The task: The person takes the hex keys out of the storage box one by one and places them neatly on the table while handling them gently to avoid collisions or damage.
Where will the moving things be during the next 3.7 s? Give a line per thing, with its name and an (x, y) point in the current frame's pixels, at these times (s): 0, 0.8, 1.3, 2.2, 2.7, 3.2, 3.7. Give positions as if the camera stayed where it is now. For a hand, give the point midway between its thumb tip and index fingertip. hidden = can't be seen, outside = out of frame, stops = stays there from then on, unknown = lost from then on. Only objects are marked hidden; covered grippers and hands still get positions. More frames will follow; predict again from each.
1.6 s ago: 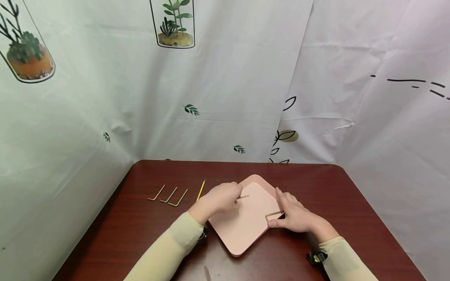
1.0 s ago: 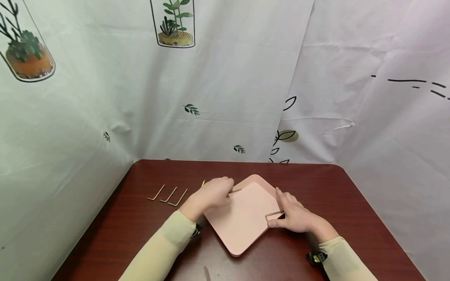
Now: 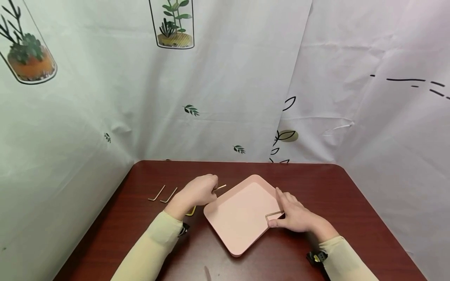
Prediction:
small brass hex key: (218, 188) (204, 187) (193, 185) (174, 185) (165, 185) (155, 186) (149, 188)
left hand: (208, 194) (193, 194) (183, 193) (165, 192) (155, 193) (144, 194) (138, 195)

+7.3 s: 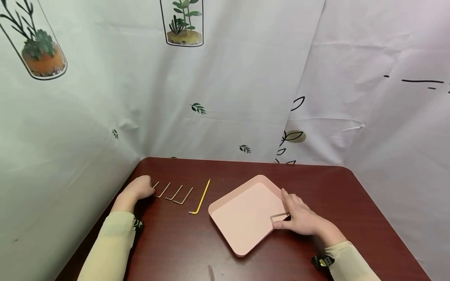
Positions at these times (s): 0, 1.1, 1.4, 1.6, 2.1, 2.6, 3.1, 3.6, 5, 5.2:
left hand: (143, 191) (164, 174) (173, 174) (178, 174) (194, 181) (212, 189) (220, 195) (222, 202) (244, 209) (246, 209)

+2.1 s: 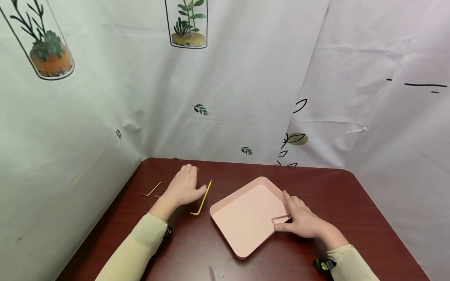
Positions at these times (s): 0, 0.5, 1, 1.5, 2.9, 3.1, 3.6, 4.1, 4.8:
left hand: (196, 182) (213, 190) (221, 197) (224, 203) (245, 210) (248, 211) (254, 211) (256, 209) (258, 207)

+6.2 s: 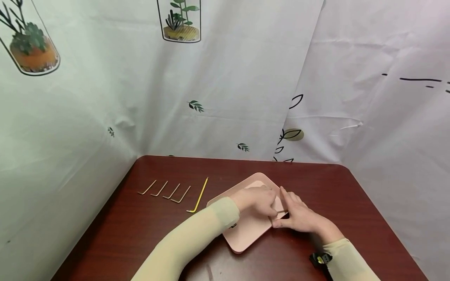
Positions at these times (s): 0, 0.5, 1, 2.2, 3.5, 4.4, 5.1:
small brass hex key: (279, 212) (280, 212) (279, 212) (275, 207) (271, 205) (263, 197) (261, 193)
left hand: (270, 214) (275, 207) (275, 207) (269, 207) (264, 210) (256, 201) (254, 197)

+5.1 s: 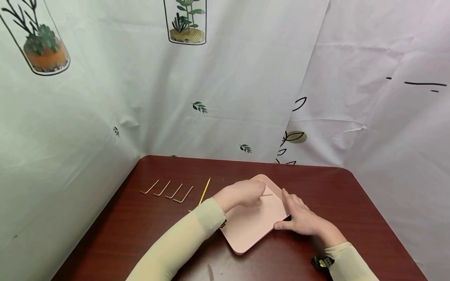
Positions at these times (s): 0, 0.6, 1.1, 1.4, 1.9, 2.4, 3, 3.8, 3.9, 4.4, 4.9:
small brass hex key: (263, 195) (255, 192) (250, 188) (247, 187) (241, 181) (232, 179) (220, 177) (205, 177) (204, 176) (192, 176) (179, 178)
left hand: (256, 199) (247, 195) (242, 191) (238, 190) (231, 185) (223, 183) (211, 181) (197, 182) (195, 182) (182, 182) (169, 184)

